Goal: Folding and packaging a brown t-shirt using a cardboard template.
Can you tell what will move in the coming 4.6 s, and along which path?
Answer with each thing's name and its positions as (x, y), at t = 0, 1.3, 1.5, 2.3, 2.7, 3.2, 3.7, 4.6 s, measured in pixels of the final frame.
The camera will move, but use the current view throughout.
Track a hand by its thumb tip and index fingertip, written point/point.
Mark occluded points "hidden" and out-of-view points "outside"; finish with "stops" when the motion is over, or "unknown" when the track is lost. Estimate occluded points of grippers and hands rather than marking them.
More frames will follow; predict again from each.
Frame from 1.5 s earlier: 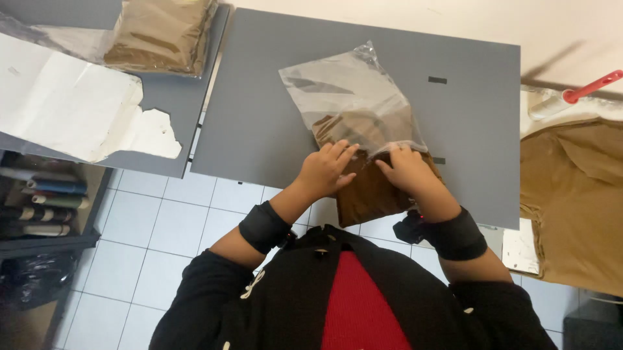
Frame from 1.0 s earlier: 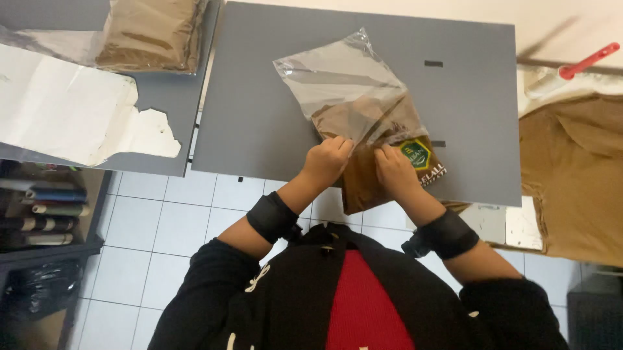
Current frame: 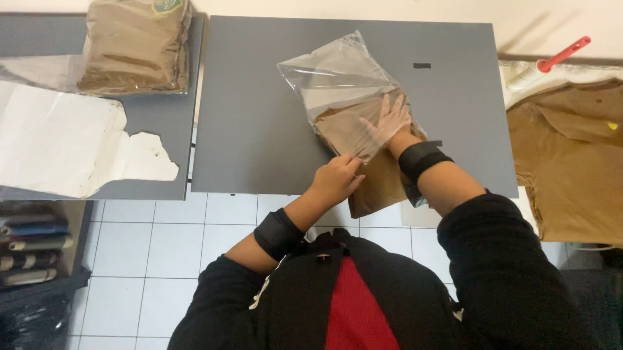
folded brown t-shirt: (370, 151) (381, 154) (376, 170) (375, 161) (409, 133) (445, 125) (424, 130) (408, 101)
clear plastic bag: (349, 97) (359, 109) (369, 117) (373, 130) (409, 124) (440, 124) (421, 129) (410, 98)
left hand: (359, 176)/(358, 162) (340, 156)/(329, 150) (337, 164)/(330, 159) (332, 171)/(331, 173) (337, 96)/(337, 110) (361, 120)/(365, 106) (354, 113)/(348, 120) (370, 80)/(369, 64)
right hand: (357, 127)/(389, 96) (422, 130)/(424, 126) (421, 158)/(424, 160) (424, 184)/(427, 186) (479, 112)/(466, 124) (540, 102)/(497, 112) (511, 116)/(490, 132) (457, 102)/(477, 90)

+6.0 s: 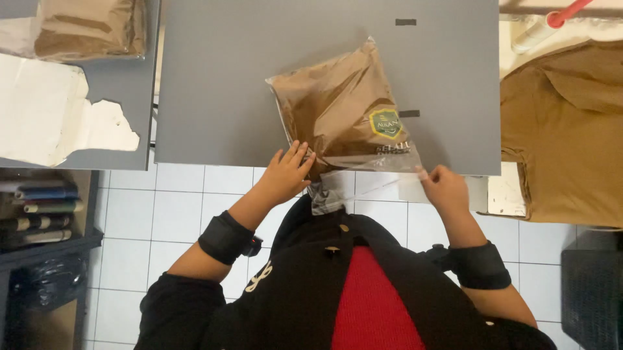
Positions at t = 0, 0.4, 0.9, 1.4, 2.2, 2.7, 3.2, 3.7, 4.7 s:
folded brown t-shirt: (341, 112) (359, 130) (345, 127) (352, 134) (345, 129) (345, 128) (339, 116) (337, 112) (340, 111)
clear plastic bag: (344, 124) (368, 138) (352, 131) (361, 134) (358, 128) (355, 128) (349, 116) (345, 113) (350, 110)
left hand: (310, 180)/(315, 153) (312, 159)/(319, 139) (288, 133)/(278, 125) (272, 160)/(271, 150) (296, 68)/(292, 75) (304, 86)/(305, 69) (297, 73)/(304, 63) (284, 66)/(281, 63) (303, 52)/(307, 32)
right hand: (416, 172)/(432, 179) (404, 181)/(403, 172) (388, 152)/(396, 149) (403, 137)/(409, 121) (408, 80)/(407, 85) (394, 88)/(409, 76) (384, 117)/(393, 93) (391, 143)/(396, 144) (432, 146)/(417, 155)

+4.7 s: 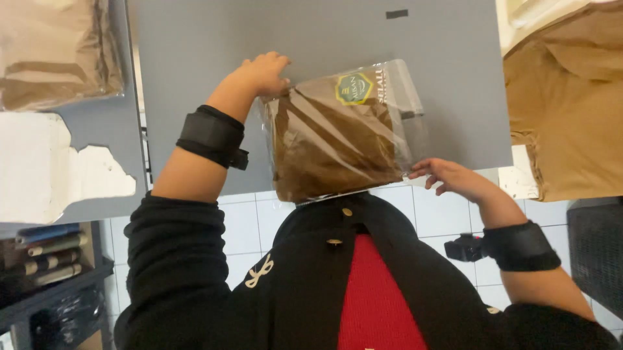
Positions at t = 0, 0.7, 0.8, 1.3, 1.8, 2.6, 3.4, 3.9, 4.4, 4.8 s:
folded brown t-shirt: (333, 134) (329, 147) (332, 145) (379, 92) (315, 92) (324, 109) (326, 112) (327, 109) (322, 103) (328, 120)
clear plastic bag: (343, 132) (341, 146) (342, 143) (390, 65) (320, 59) (326, 123) (329, 126) (336, 119) (336, 112) (346, 120)
left hand: (287, 83)/(288, 60) (373, 74)/(358, 75) (374, 68)/(364, 70) (270, 9)/(275, 11) outside (276, 195)/(284, 192) (289, 200)/(302, 179) (272, 159)/(287, 140) (304, 168)/(300, 149) (300, 170)/(298, 160)
right hand: (430, 161)/(416, 169) (400, 176)/(393, 184) (407, 173)/(400, 176) (534, 71)/(529, 77) outside (392, 184)/(391, 178) (408, 168)/(401, 161) (413, 166)/(411, 182) (394, 160)/(399, 168) (414, 130)/(435, 115)

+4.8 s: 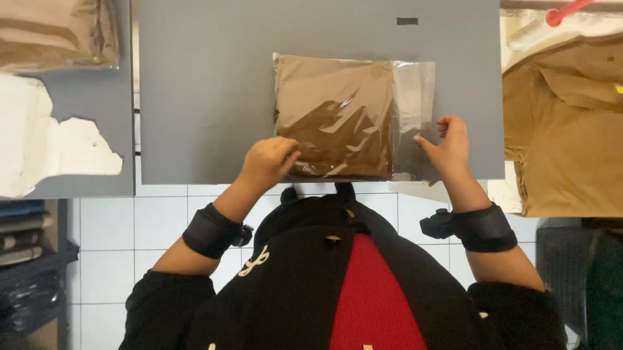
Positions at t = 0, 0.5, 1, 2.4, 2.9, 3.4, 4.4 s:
folded brown t-shirt: (334, 117) (333, 113) (333, 118) (339, 122) (334, 126) (321, 135) (363, 93)
clear plastic bag: (352, 119) (351, 115) (348, 119) (352, 124) (349, 127) (335, 138) (396, 72)
left hand: (301, 162)/(300, 152) (273, 158)/(265, 153) (276, 155)/(266, 151) (274, 138)/(263, 116) (297, 114)/(294, 77) (362, 89)/(360, 76) (333, 14)/(319, 9)
right hand: (416, 139)/(437, 126) (418, 133)/(428, 121) (401, 139)/(411, 141) (399, 140)/(404, 117) (398, 144)/(405, 112) (382, 206)/(377, 196) (454, 133)/(460, 111)

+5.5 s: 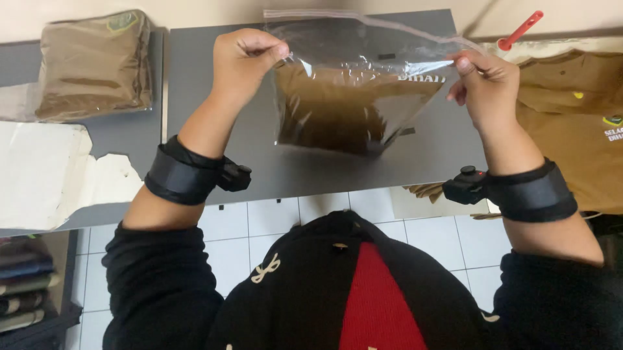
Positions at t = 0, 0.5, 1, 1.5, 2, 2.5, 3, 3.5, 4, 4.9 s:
folded brown t-shirt: (350, 107) (332, 154) (325, 154) (337, 143) (353, 145) (353, 153) (354, 163) (354, 169) (353, 168) (359, 168)
clear plastic bag: (355, 86) (332, 166) (327, 168) (349, 152) (368, 150) (367, 156) (369, 163) (372, 170) stops
left hand: (285, 58)/(282, 57) (285, 208)/(281, 208) (280, 222)/(280, 220) (338, 217)/(349, 212) (365, 193)/(370, 179) (304, 190)/(294, 185) (306, 182)/(298, 181) (304, 187)/(300, 185) (300, 184)/(294, 185) (298, 127)/(295, 120)
right hand: (457, 66)/(449, 67) (390, 215)/(381, 209) (385, 227)/(379, 215) (430, 172)/(434, 160) (419, 173)/(417, 174) (433, 163)/(430, 163) (417, 186)/(409, 180) (415, 182)/(408, 175) (404, 186)/(403, 185) (413, 139)/(411, 138)

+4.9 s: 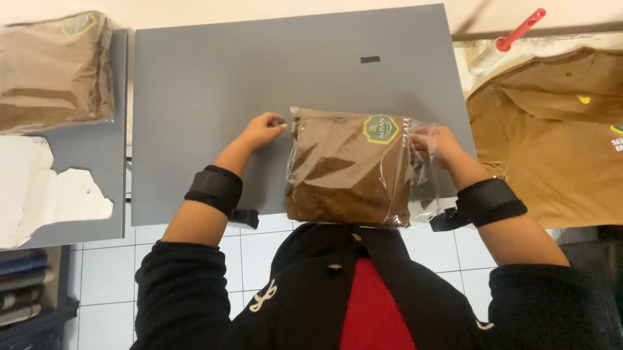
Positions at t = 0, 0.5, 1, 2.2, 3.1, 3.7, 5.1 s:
folded brown t-shirt: (350, 168) (350, 160) (349, 161) (348, 171) (355, 77) (345, 144) (336, 155)
clear plastic bag: (363, 169) (361, 161) (359, 162) (362, 168) (363, 55) (347, 157) (336, 155)
left hand: (283, 124)/(280, 116) (301, 103)/(297, 93) (297, 105)/(295, 100) (399, 120)/(386, 112) outside/(278, 8) (302, 223)/(300, 218) (287, 194)/(288, 197)
right hand: (410, 136)/(409, 134) (402, 119)/(407, 124) (400, 125)/(409, 127) (394, 220)/(390, 213) (492, 15)/(480, 20) (413, 205)/(409, 201) (402, 181)/(404, 188)

